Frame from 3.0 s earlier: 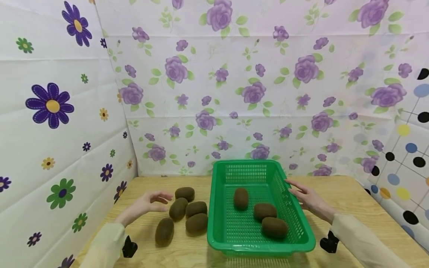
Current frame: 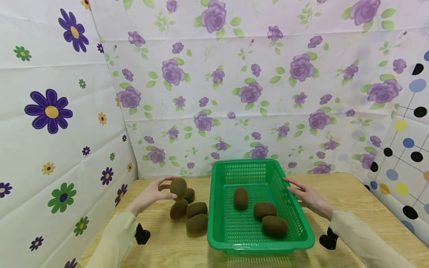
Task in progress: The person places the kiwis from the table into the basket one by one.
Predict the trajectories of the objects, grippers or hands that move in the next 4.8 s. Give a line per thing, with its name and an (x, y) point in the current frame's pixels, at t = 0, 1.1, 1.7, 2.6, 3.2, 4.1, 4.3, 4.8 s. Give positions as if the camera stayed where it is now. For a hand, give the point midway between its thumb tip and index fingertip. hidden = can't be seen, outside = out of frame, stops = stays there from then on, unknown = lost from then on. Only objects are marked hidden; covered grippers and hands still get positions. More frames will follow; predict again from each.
brown kiwi: (178, 188) (234, 168) (255, 178) (260, 187) (261, 195) stops
left hand: (174, 185) (230, 164) (249, 173) (257, 184) (258, 191) (254, 176) (248, 170) (224, 165)

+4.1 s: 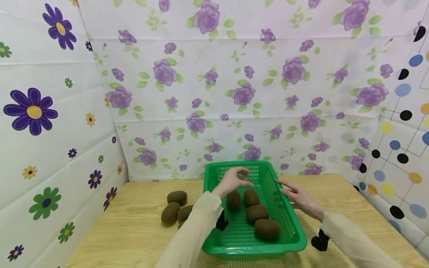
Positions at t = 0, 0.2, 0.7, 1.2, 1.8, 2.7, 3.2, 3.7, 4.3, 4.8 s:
brown kiwi: (170, 214) (170, 214) (170, 214) (170, 214) (170, 214) (172, 213) (171, 213) (164, 201) (177, 188) (203, 186)
left hand: (247, 178) (241, 172) (217, 167) (188, 173) (167, 194) (169, 206) (168, 208) (160, 197) (174, 185) (198, 183)

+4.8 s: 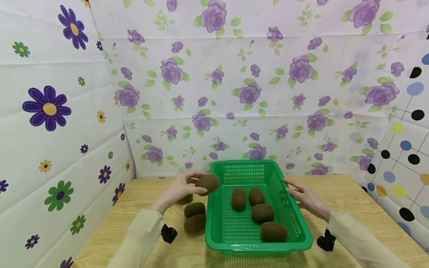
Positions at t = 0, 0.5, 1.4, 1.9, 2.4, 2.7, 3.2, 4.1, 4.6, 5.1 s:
brown kiwi: (208, 184) (236, 204) (251, 222) (248, 234) stops
left hand: (204, 181) (231, 199) (246, 216) (244, 227) (245, 228) (245, 221) (235, 198) (204, 187) (190, 195) (186, 203)

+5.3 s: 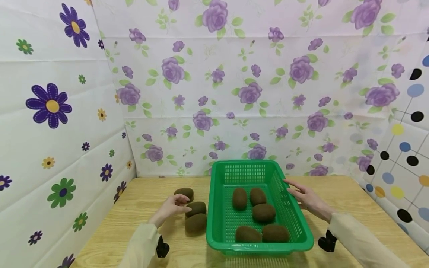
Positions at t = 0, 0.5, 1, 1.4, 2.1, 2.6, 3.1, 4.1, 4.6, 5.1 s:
brown kiwi: (196, 208) (196, 209) (196, 208) (196, 208) (192, 206) (189, 196) (191, 185) (218, 180) (232, 184) (241, 193)
left hand: (187, 202) (189, 204) (190, 205) (190, 205) (188, 202) (184, 192) (187, 182) (213, 176) (227, 180) (236, 188)

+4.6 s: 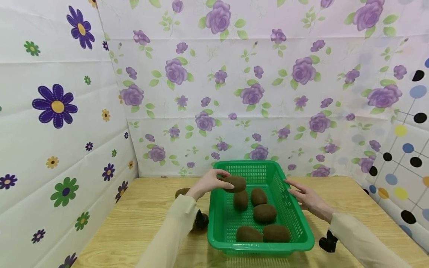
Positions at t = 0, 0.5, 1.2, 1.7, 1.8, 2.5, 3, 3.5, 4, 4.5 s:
brown kiwi: (234, 184) (243, 193) (244, 205) (244, 211) (245, 212) (243, 218) stops
left hand: (228, 180) (238, 189) (239, 200) (239, 206) (239, 206) (238, 212) (241, 210) (241, 205) (239, 195) (229, 185)

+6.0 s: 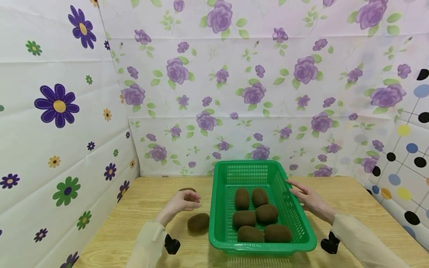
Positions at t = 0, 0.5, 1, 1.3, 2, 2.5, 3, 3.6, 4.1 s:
brown kiwi: (198, 223) (198, 223) (198, 223) (199, 224) (194, 206) (199, 187) (212, 175) (231, 173) (245, 172)
left hand: (197, 199) (195, 211) (196, 216) (197, 218) (191, 200) (196, 182) (209, 172) (227, 170) (240, 168)

